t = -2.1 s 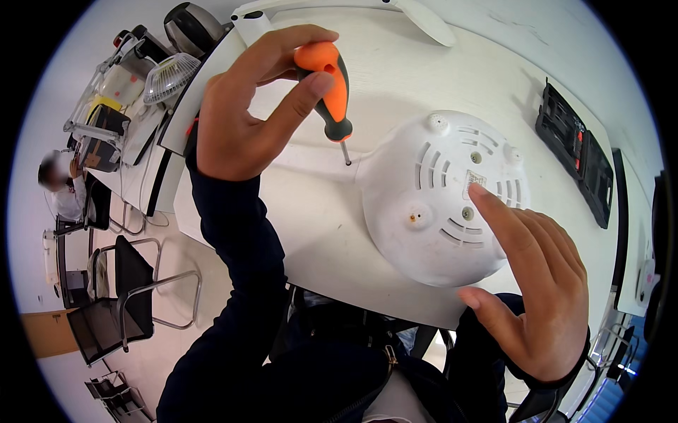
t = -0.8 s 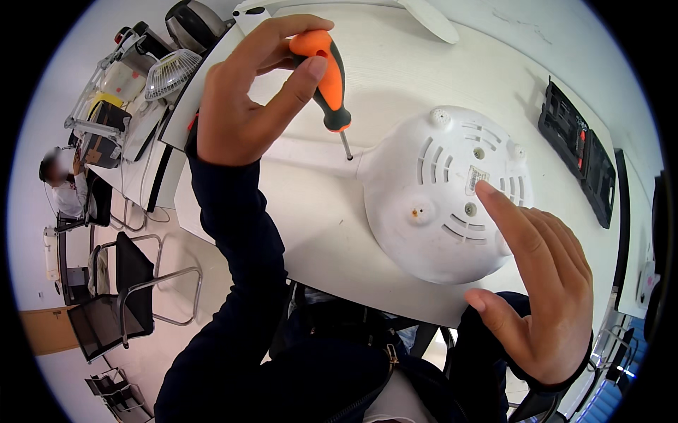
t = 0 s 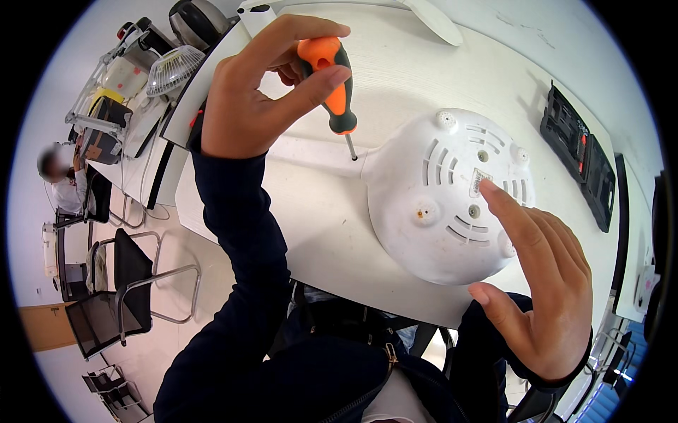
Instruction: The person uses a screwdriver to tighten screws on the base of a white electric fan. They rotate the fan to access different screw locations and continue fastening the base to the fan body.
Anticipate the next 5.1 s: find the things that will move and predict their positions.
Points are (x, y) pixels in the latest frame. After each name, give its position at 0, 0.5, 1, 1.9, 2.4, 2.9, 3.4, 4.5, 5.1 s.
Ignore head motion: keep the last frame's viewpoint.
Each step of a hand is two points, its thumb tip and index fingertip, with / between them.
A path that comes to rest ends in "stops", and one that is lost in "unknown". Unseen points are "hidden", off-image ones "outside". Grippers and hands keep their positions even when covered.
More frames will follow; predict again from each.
orange and black screwdriver: (336, 96) (328, 101) (343, 99) (355, 94) (341, 93) (333, 98) (332, 90) (319, 86) (317, 85)
left hand: (345, 78)/(341, 34) (325, 89)/(330, 47) (355, 88)/(359, 56) (353, 58)/(357, 27) (326, 36)/(349, 45) (327, 29)/(323, 72) (340, 37)/(317, 39) (315, 41)/(299, 33) (294, 37)/(279, 22)

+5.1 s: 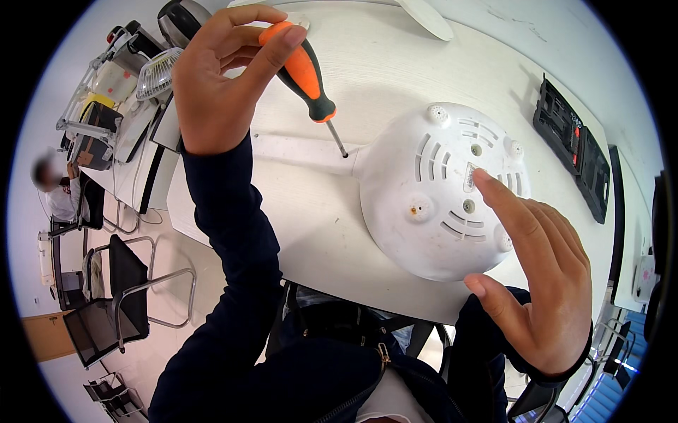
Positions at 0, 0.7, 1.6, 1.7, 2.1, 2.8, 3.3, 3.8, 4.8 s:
orange and black screwdriver: (306, 82) (311, 86) (324, 87) (326, 87) (342, 90) (329, 92) (319, 87) (327, 86) (317, 90)
left hand: (281, 34)/(267, 19) (291, 45)/(276, 22) (310, 48)/(296, 20) (318, 48)/(297, 24) (353, 67)/(332, 34) (328, 58)/(319, 32) (304, 44)/(307, 25) (320, 49)/(306, 21) (288, 19)/(309, 54)

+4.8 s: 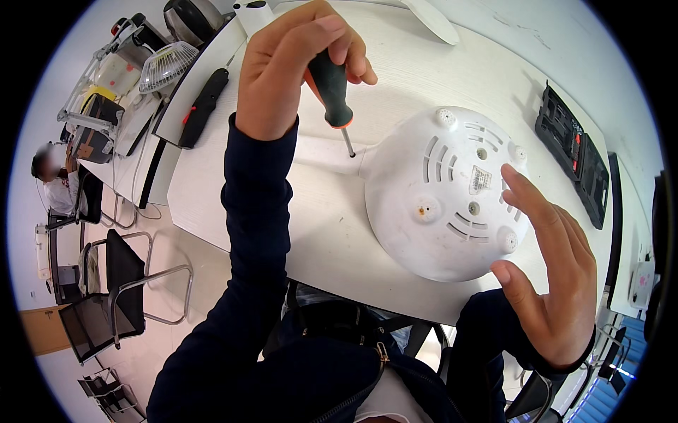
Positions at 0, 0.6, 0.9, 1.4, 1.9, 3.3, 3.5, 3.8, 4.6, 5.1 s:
orange and black screwdriver: (332, 88) (331, 82) (336, 82) (341, 84) (342, 80) (331, 82) (333, 82) (335, 83) (355, 91) (340, 85)
left hand: (306, 16)/(325, 53) (327, 30)/(314, 12) (326, 28)/(326, 13) (314, 38)/(322, 25) (298, 17)/(341, 24) (322, 23)/(342, 21) (327, 23)/(351, 22) (324, 40)/(340, 22) (347, 63)/(362, 38) (324, 51)/(344, 25)

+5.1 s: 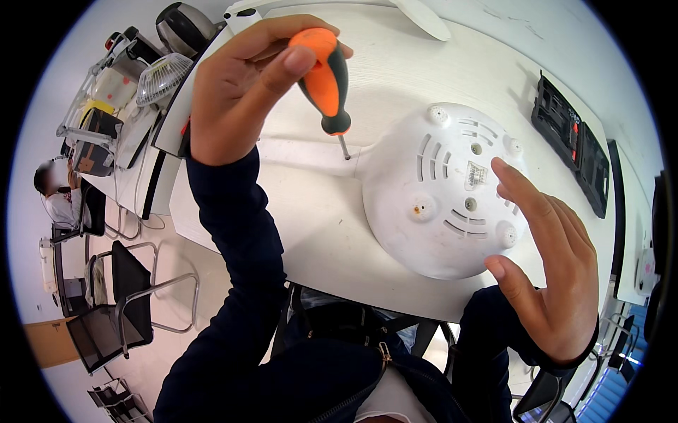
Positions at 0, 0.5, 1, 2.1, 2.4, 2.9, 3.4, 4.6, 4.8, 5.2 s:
orange and black screwdriver: (327, 90) (301, 82) (498, 108) (504, 100) (508, 102) (520, 106) (527, 114) (530, 107) (532, 104) (505, 99)
left hand: (308, 58)/(329, 30) (150, 49)/outside (531, 64)/outside (476, 99)/outside (494, 112)/outside unknown
right hand: (483, 264)/(503, 174) (505, 225)/(508, 152) (489, 199)/(512, 122) (481, 176)/(504, 141) (485, 178)/(508, 144) (487, 181)/(512, 145) (489, 186)/(517, 152) (495, 184)/(516, 142) (495, 182)/(525, 132) (492, 168)/(518, 113)

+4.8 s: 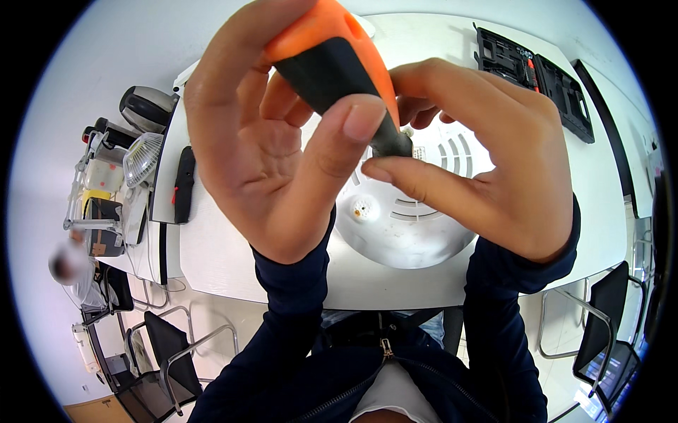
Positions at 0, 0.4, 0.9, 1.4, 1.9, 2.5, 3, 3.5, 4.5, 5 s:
orange and black screwdriver: (347, 82) (332, 93) (420, 79) (411, 99) (431, 108) (441, 86) (452, 105) (407, 99) (462, 101) (409, 112)
left hand: (340, 160)/(207, 6) (353, 116)/(207, 29) (436, 190)/outside (416, 156)/(225, 17) (430, 207)/outside (433, 162)/(238, 22) (441, 170)/outside (420, 123)/(205, 5) (430, 159)/outside (402, 171)/outside
right hand: (396, 164)/(402, 101) (389, 152)/(377, 90) (428, 169)/(420, 80) (414, 170)/(405, 86) (432, 192)/(414, 96) (418, 168)/(421, 77) (433, 206)/(422, 82) (418, 183)/(413, 81) (432, 170)/(443, 54) (410, 164)/(426, 49)

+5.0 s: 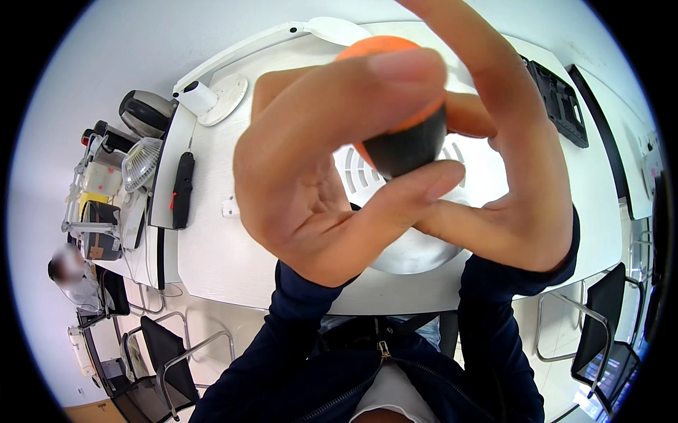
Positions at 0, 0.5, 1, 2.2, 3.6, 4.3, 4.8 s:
orange and black screwdriver: (403, 125) (424, 96) (460, 133) (420, 134) (422, 119) (451, 139) (435, 126)
left hand: (394, 181)/(234, 8) (401, 164)/(242, 22) (416, 225)/(256, 12) (399, 198)/(240, 18) (393, 193)/(234, 25) (413, 205)/(265, 12) (412, 216)/(259, 17)
right hand: (404, 173)/(420, 62) (408, 170)/(425, 56) (415, 169)/(435, 51) (415, 163)/(435, 44) (414, 170)/(425, 40) (412, 195)/(409, 42) (433, 187)/(404, 48)

